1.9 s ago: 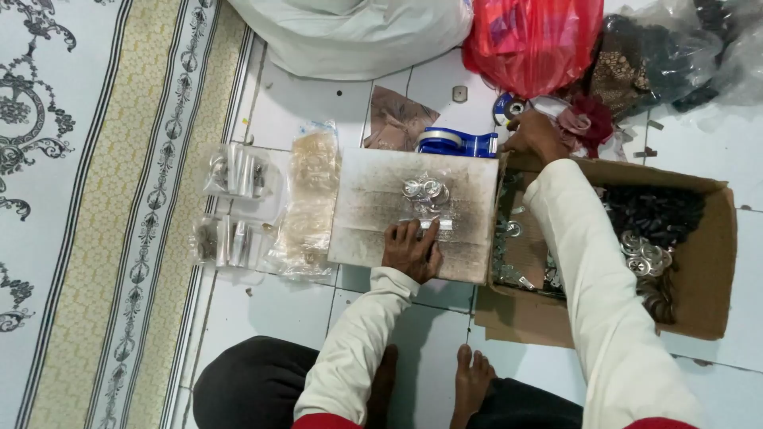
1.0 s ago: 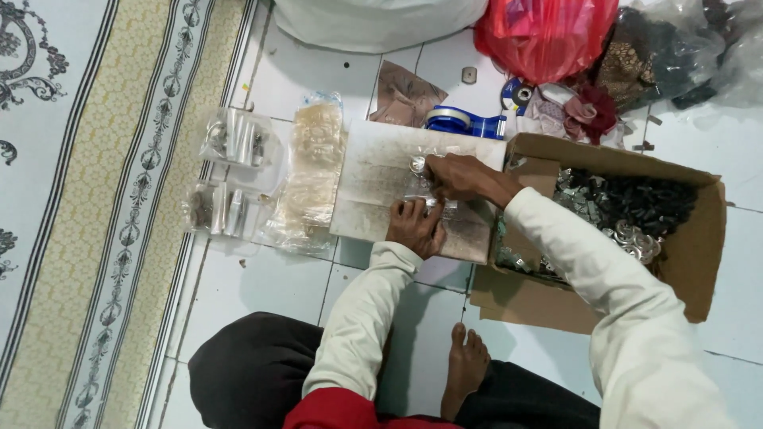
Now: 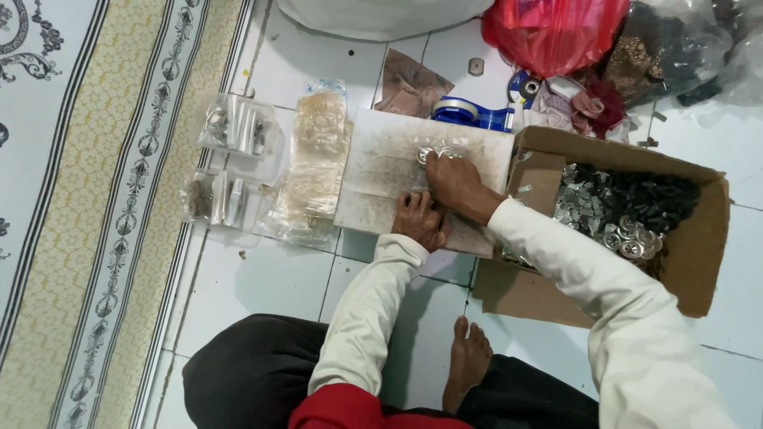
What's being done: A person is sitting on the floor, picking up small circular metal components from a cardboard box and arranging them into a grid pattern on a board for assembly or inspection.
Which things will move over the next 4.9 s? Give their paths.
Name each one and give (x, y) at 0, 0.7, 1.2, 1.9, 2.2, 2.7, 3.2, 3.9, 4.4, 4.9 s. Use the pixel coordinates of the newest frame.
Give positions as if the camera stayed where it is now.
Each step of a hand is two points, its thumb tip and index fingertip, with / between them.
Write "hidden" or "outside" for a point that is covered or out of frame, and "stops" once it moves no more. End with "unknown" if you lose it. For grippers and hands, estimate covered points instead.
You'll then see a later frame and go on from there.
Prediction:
clear plastic bag of metal discs: (432, 169) (435, 173) (439, 175) (436, 183) (439, 182) (426, 126) (260, 180) (256, 171) (254, 132) (254, 132)
left hand: (439, 223)/(434, 216) (444, 218)/(452, 197) (432, 198)/(431, 177) (427, 165)/(417, 162) (432, 170)/(416, 172) (425, 115)/(402, 104) (247, 179)/(235, 182) (235, 174)/(236, 173) (219, 157)/(219, 159) (366, 167)/(349, 173)
right hand: (438, 172)/(437, 160) (458, 174)/(466, 160) (452, 197)/(472, 203) (462, 179)/(475, 175) (456, 184)/(464, 189) (446, 140)/(457, 129) (277, 194)/(279, 177) (262, 177)/(267, 167) (289, 162)/(290, 151) (377, 187)/(376, 178)

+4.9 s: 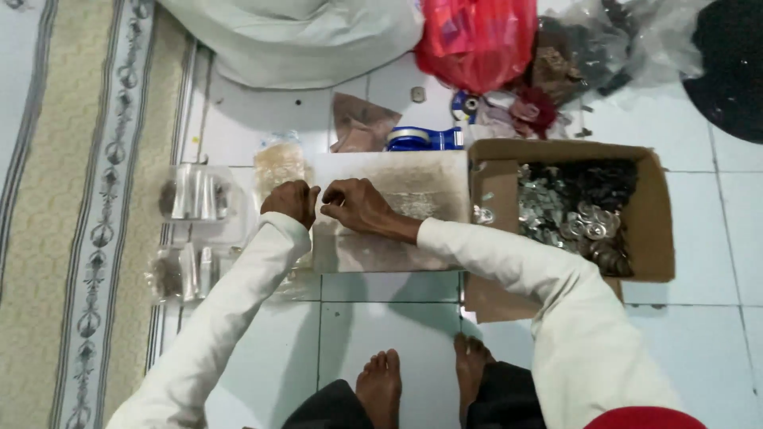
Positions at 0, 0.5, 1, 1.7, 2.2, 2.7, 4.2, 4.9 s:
round metal disc: hidden hidden hidden hidden (453, 170) (323, 156) (314, 155) (343, 158)
round metal disc: hidden hidden hidden (604, 204) (520, 164) (364, 159) (341, 162) (341, 162)
left hand: (315, 192)/(301, 201) (480, 211)/(484, 207) (545, 224)/(550, 219) (561, 215)/(560, 206) (443, 165)/(442, 162) (315, 152)/(312, 146) (314, 159)/(306, 150) (543, 213)/(548, 205)
right hand: (326, 207)/(325, 199) (579, 192)/(582, 188) (600, 217)/(601, 195) (628, 199)/(619, 196) (532, 162)/(532, 157) (374, 154)/(367, 143) (369, 143)/(366, 130) (590, 214)/(584, 217)

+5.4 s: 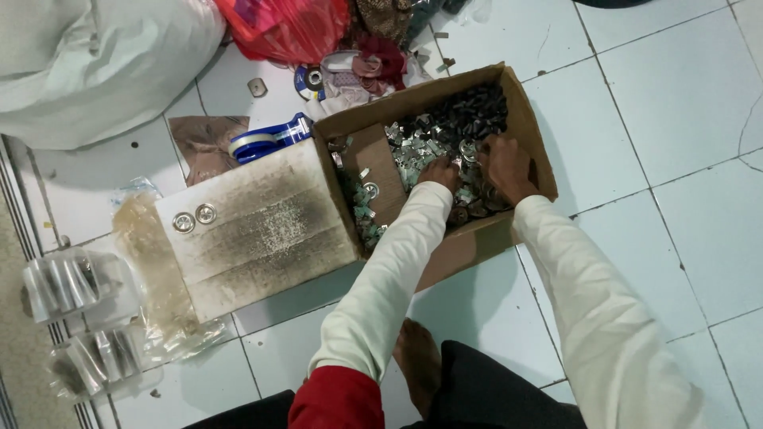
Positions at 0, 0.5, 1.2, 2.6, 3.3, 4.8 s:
round metal disc: hidden hidden (378, 181) (233, 198) (228, 212) (228, 212)
round metal disc: hidden (483, 148) (427, 135) (250, 200) stops
left hand: (455, 178)/(451, 169) (452, 183)/(449, 180) (376, 179)/(378, 173) (238, 187)/(234, 184) (463, 164)/(463, 161) (290, 187)/(291, 179)
right hand: (478, 162)/(485, 145) (483, 163)/(495, 146) (426, 130)/(425, 118) (267, 166)/(263, 156) (500, 154)/(508, 152) (329, 180)/(325, 168)

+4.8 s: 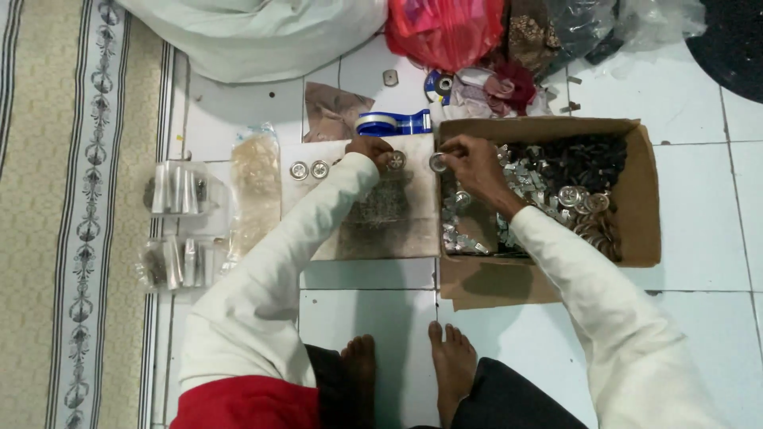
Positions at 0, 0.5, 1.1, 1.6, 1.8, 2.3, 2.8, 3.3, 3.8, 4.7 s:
round metal disc: (395, 160) (380, 161) (383, 154) (386, 146) stops
round metal disc: (439, 162) (400, 162) (406, 147) stops
round metal disc: hidden hidden hidden hidden hidden hidden (491, 181) (313, 187) (305, 175) (308, 170)
round metal disc: hidden hidden hidden hidden hidden (575, 198) (550, 157) (354, 177) (323, 172) (326, 169)
left hand: (387, 159)/(391, 152) (379, 162)/(380, 155) (388, 151)/(389, 146) (539, 195)/(540, 190) (549, 201)/(549, 187) (559, 191)/(554, 193) (485, 180)/(488, 175) (306, 183)/(305, 182) (301, 174)/(298, 177) (397, 163)/(393, 160)
right hand: (441, 158)/(441, 147) (406, 155)/(400, 148) (445, 135)/(445, 123) (589, 196)/(594, 189) (586, 198)/(587, 199) (598, 193)/(603, 211) (560, 155)/(559, 152) (357, 175)/(355, 168) (323, 170)/(326, 162) (478, 144)/(479, 135)

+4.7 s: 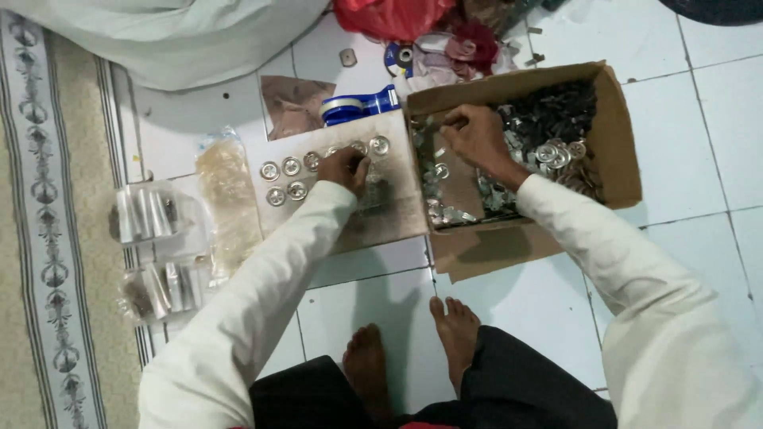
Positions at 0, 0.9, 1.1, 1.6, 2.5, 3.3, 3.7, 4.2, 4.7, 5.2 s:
round metal disc: hidden hidden hidden hidden (336, 167) (328, 176) (320, 175) (328, 175) (322, 171) (322, 171)
round metal disc: hidden hidden hidden hidden (386, 159) (345, 171) (338, 170) (346, 170) (343, 162) (343, 162)
left hand: (368, 164)/(363, 161) (527, 150)/(520, 141) (520, 152)/(522, 147) (532, 151)/(535, 149) (330, 170)/(326, 166) (317, 178)/(316, 174) (323, 185)/(322, 172) (328, 183)/(332, 174) (409, 181)/(410, 172) (532, 147)/(540, 128)
right hand: (448, 130)/(446, 120) (548, 146)/(552, 136) (558, 145)/(550, 134) (567, 143)/(566, 136) (390, 157)/(383, 147) (343, 166)/(339, 157) (341, 178)/(335, 159) (344, 176)/(338, 160) (503, 122)/(499, 112) (562, 123)/(569, 117)

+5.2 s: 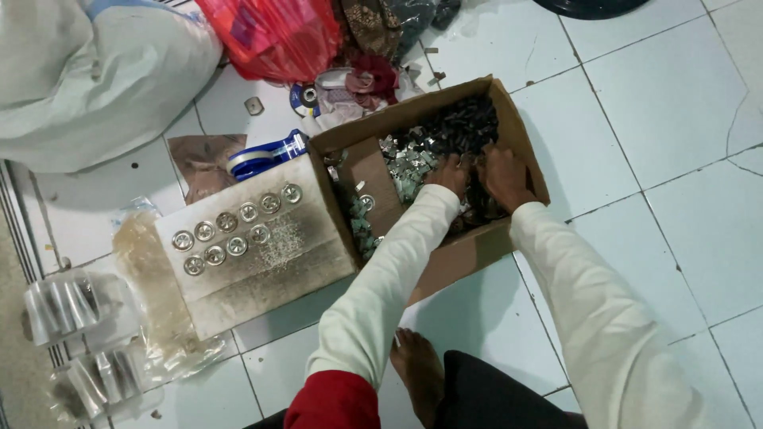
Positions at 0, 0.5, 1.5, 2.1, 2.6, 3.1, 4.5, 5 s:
round metal disc: hidden hidden (313, 217) (303, 234) (299, 216) stops
round metal disc: hidden hidden hidden hidden hidden hidden (229, 231) (212, 264)
round metal disc: hidden hidden hidden hidden hidden hidden (310, 187) (213, 267)
left hand: (461, 180)/(464, 160) (455, 177)/(461, 171) (278, 228)/(275, 222) (290, 229)/(289, 221) (290, 223)/(289, 213) (435, 193)/(435, 192) (231, 226)/(229, 222) (203, 266)/(201, 262)
right hand: (480, 158)/(488, 149) (485, 156)/(486, 149) (316, 213)/(308, 199) (304, 230)/(299, 222) (340, 187)/(336, 178) (492, 160)/(491, 159) (310, 187)/(309, 174) (210, 271)/(210, 256)

